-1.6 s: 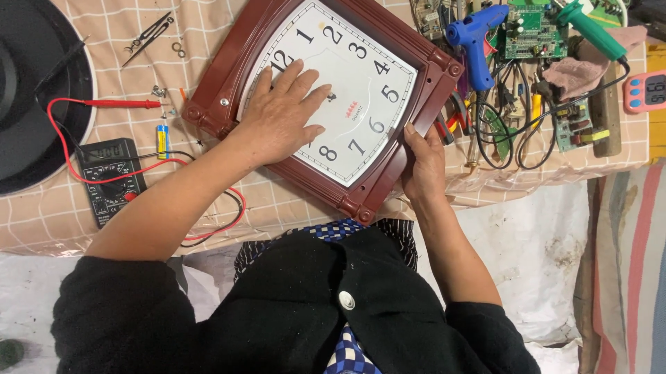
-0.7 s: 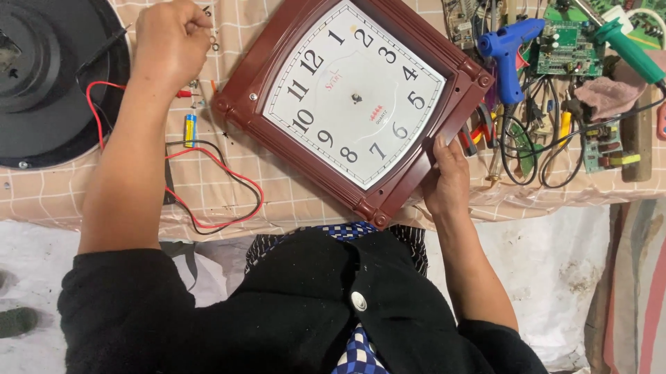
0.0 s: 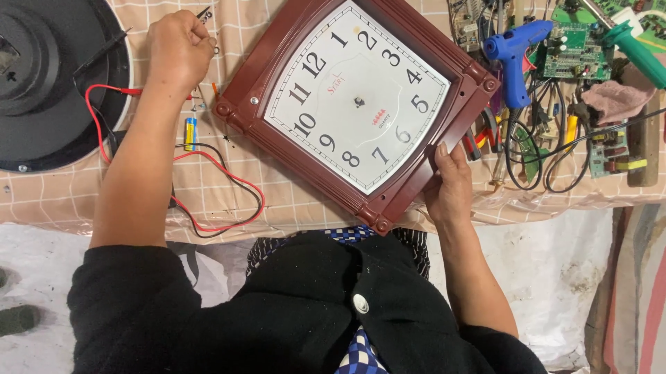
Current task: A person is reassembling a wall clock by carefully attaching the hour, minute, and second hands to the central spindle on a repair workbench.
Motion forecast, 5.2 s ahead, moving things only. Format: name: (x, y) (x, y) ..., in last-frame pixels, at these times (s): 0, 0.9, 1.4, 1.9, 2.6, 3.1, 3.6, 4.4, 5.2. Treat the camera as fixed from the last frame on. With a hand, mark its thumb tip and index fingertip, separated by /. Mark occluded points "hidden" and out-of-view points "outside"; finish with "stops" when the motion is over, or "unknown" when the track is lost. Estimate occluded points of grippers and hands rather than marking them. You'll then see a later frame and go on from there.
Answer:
small metal washer: (213, 43) (213, 43) (212, 43) (268, 65) (361, 101) (365, 102) (366, 103) (359, 102) (361, 99)
left hand: (212, 40)/(207, 44) (211, 41)/(203, 43) (212, 43)/(208, 43) (208, 37)/(199, 39) (353, 97)/(359, 103) (364, 95)/(366, 104) (364, 93)/(366, 103) (353, 103)/(360, 103) (358, 104)/(358, 101)
right hand: (439, 147)/(441, 133) (439, 147)/(437, 130) (438, 147)/(437, 130) (438, 147)/(437, 130) (446, 151)/(443, 147) (445, 153)/(442, 144) (446, 152)/(443, 142) (446, 152)/(442, 146) (445, 152)/(444, 140)

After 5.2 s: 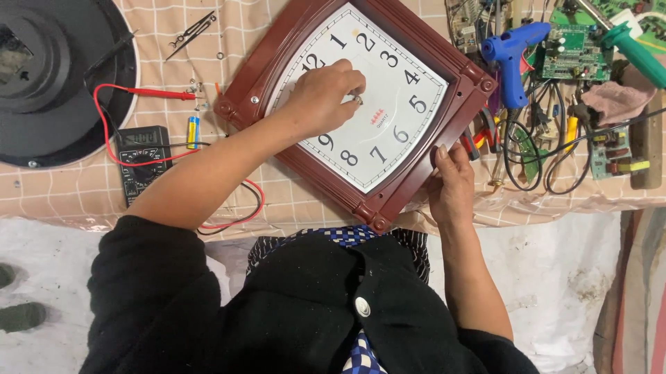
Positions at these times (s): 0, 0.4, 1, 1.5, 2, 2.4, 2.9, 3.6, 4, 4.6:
small metal nut: (221, 55) (221, 55) (221, 55) (221, 55) (218, 53) (237, 53) (351, 89) (361, 99) stops
left hand: (354, 103)/(355, 100) (354, 102)/(355, 103) (214, 43)/(221, 38) (221, 53)/(213, 53) (210, 51)/(211, 54) (235, 43)/(231, 29) (343, 89)/(356, 86) (354, 86)/(367, 86) (357, 85)/(365, 85) (355, 104)/(358, 97)
right hand: (440, 151)/(440, 140) (440, 150)/(440, 140) (442, 146)/(439, 138) (440, 147)/(442, 146) (440, 148)/(439, 143) (449, 163)/(452, 150) (443, 164)/(458, 145) stops

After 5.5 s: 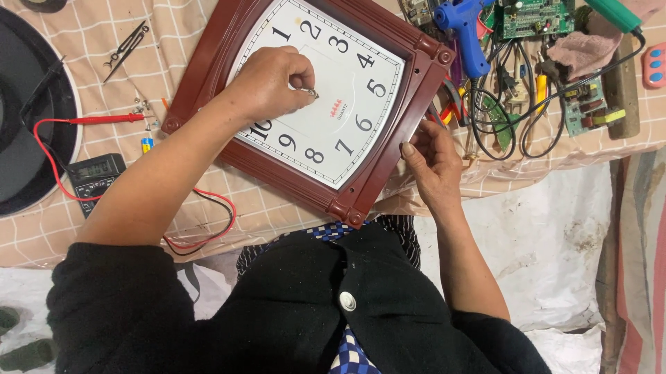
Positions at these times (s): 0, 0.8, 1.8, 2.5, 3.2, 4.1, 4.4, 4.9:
blue hot glue gun: (463, 23) (463, 23) (463, 23) (463, 23) (463, 23) (467, 24) (519, 15) (594, 6)
left hand: (311, 100)/(307, 94) (307, 98)/(310, 91) (322, 148)/(312, 103) (325, 152)/(311, 103) (325, 152)/(311, 102) (326, 155)/(313, 107) (328, 154)/(314, 97) (328, 154)/(314, 95)
right hand: (406, 147)/(420, 123) (407, 146)/(419, 123) (413, 145)/(424, 123) (412, 145)/(423, 124) (445, 131)/(462, 111) (473, 91)/(466, 80) (548, 62)/(540, 47) (606, 44)/(608, 19)

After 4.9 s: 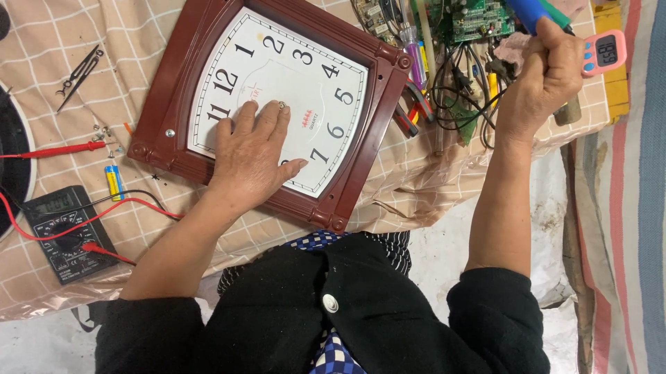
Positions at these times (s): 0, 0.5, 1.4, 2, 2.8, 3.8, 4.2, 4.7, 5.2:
blue hot glue gun: (527, 10) (472, 13) (439, 15) stops
left hand: (303, 164)/(283, 108) (302, 161)/(283, 109) (286, 148)/(258, 97) stops
right hand: (541, 42)/(539, 21) (478, 55)/(475, 38) (287, 109)/(286, 99) (284, 103)/(290, 103) (282, 104)/(284, 102) (289, 112)/(275, 103) (279, 113)/(272, 103) (282, 108)/(283, 100) (289, 103)/(288, 103)

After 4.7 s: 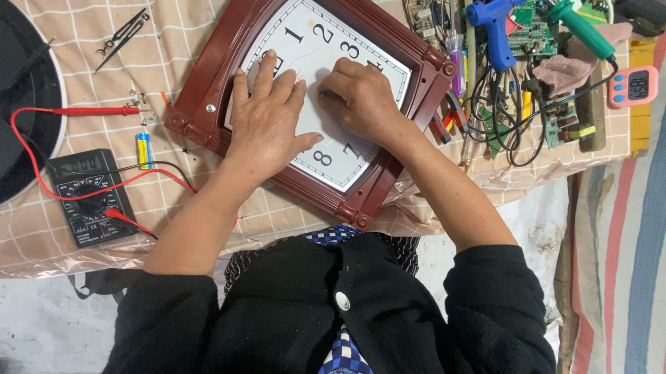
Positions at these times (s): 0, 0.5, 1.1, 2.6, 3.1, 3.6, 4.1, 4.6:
left hand: (322, 139)/(301, 82) (323, 139)/(301, 81) (320, 140)/(313, 96) (330, 150)/(318, 93) (328, 153)/(318, 94) (328, 152)/(319, 92) (327, 152)/(317, 92) (328, 152)/(313, 91)
right hand: (322, 96)/(325, 88) (329, 92)/(329, 92) (339, 97)/(335, 68) (328, 97)/(326, 91) (332, 96)/(326, 90) stops

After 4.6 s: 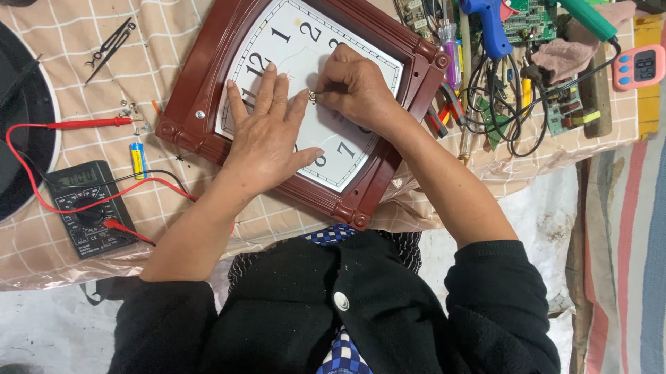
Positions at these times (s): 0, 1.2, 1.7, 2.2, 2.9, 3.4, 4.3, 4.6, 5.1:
left hand: (322, 154)/(302, 93) (328, 148)/(307, 93) (330, 155)/(304, 95) (331, 154)/(305, 94) (310, 101)/(308, 82) (312, 102)/(312, 88) (307, 100)/(308, 87) stops
right hand: (318, 98)/(321, 92) (321, 94)/(323, 94) (315, 103)/(321, 93) (313, 102)/(322, 95) (340, 87)/(328, 65) (338, 97)/(325, 70) stops

